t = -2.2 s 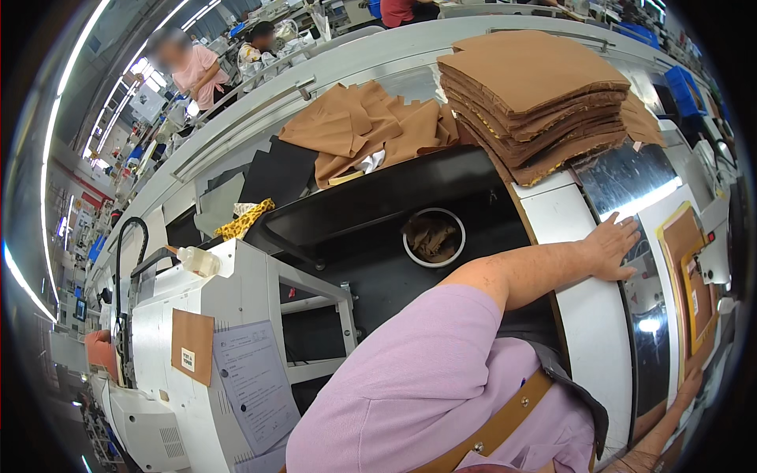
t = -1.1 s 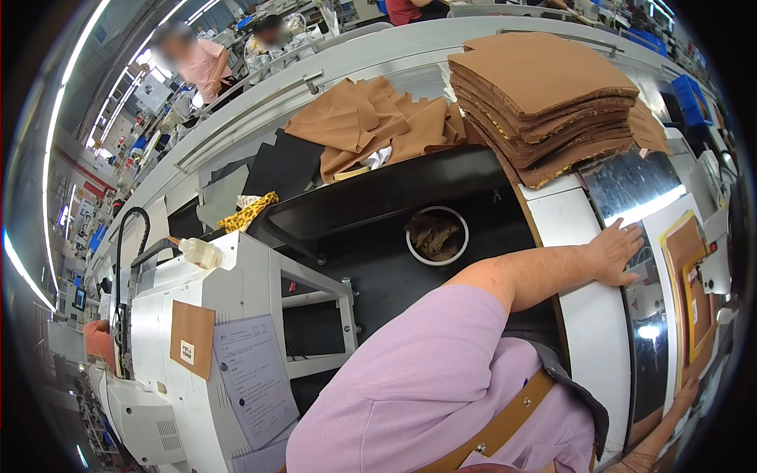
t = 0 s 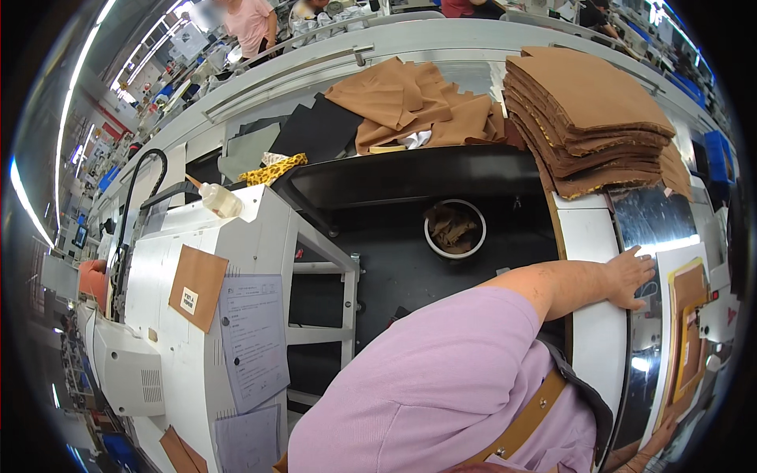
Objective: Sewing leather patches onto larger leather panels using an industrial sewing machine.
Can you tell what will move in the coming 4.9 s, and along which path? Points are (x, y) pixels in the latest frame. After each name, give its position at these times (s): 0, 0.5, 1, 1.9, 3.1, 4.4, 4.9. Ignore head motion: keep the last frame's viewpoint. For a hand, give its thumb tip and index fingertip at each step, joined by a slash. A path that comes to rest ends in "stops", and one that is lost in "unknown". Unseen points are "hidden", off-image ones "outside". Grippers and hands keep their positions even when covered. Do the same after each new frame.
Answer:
left hand: (640, 306)/(651, 271) (641, 310)/(653, 275) (639, 307)/(651, 272) (217, 128)/(235, 131) (237, 104)/(249, 111) stops

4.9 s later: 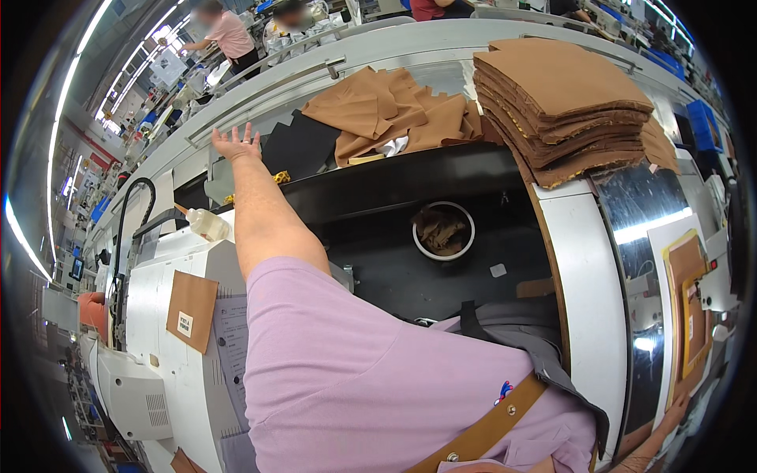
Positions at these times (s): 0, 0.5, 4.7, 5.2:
left hand: (214, 128)/(222, 135) (230, 130)/(242, 133) (297, 162)/(309, 169) (94, 191)/(84, 200)

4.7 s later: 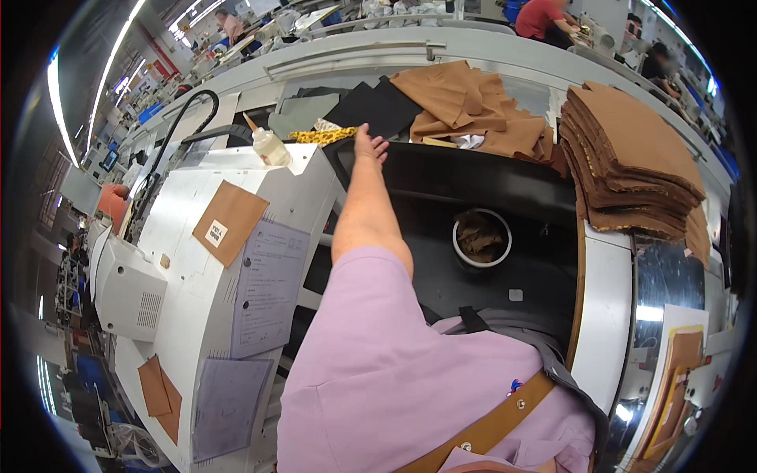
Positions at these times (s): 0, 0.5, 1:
left hand: (366, 123)/(373, 134) (152, 90)/(138, 97) (339, 40)/(321, 36)

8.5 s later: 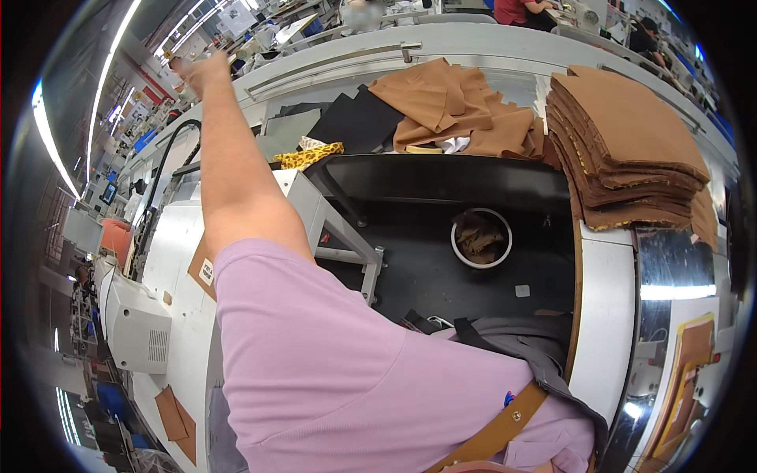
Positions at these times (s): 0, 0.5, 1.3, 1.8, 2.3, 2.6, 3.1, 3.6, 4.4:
brown leather panel with labeled patch: hidden hidden (670, 396) (672, 424) hidden hidden outside outside hidden
left hand: (234, 45)/(201, 60) (567, 225)/(574, 199) (614, 312)/(641, 282) (624, 340)/(649, 326) (613, 464)/(638, 467) outside outside outside (613, 404)/(637, 400)

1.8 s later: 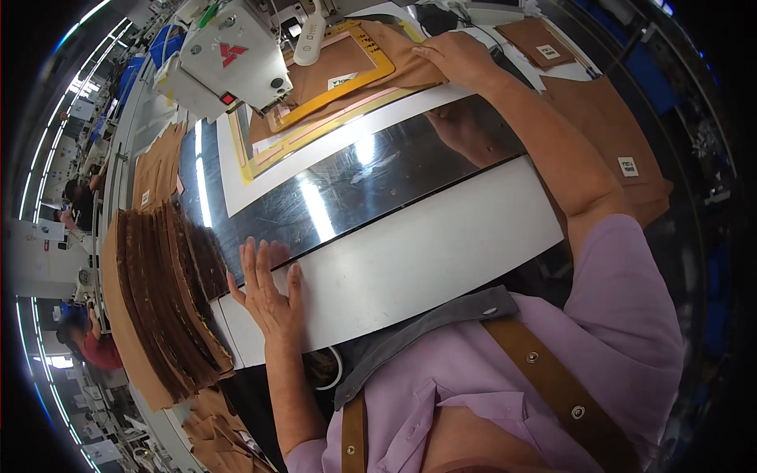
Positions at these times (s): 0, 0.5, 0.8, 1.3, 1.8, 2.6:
brown leather panel with labeled patch: (345, 80) (478, 89) (530, 81) (595, 157) (608, 167) (604, 119)
left hand: (293, 266)/(264, 242) (428, 141)/(414, 90) (433, 108)/(438, 95) (587, 229)/(622, 199) (544, 268)/(587, 229) (361, 218)/(340, 186)
right hand: (416, 50)/(429, 58) (542, 100)/(533, 100) (589, 65)/(580, 56) (681, 161)/(685, 150) (648, 152)/(652, 139) (462, 39)/(462, 37)

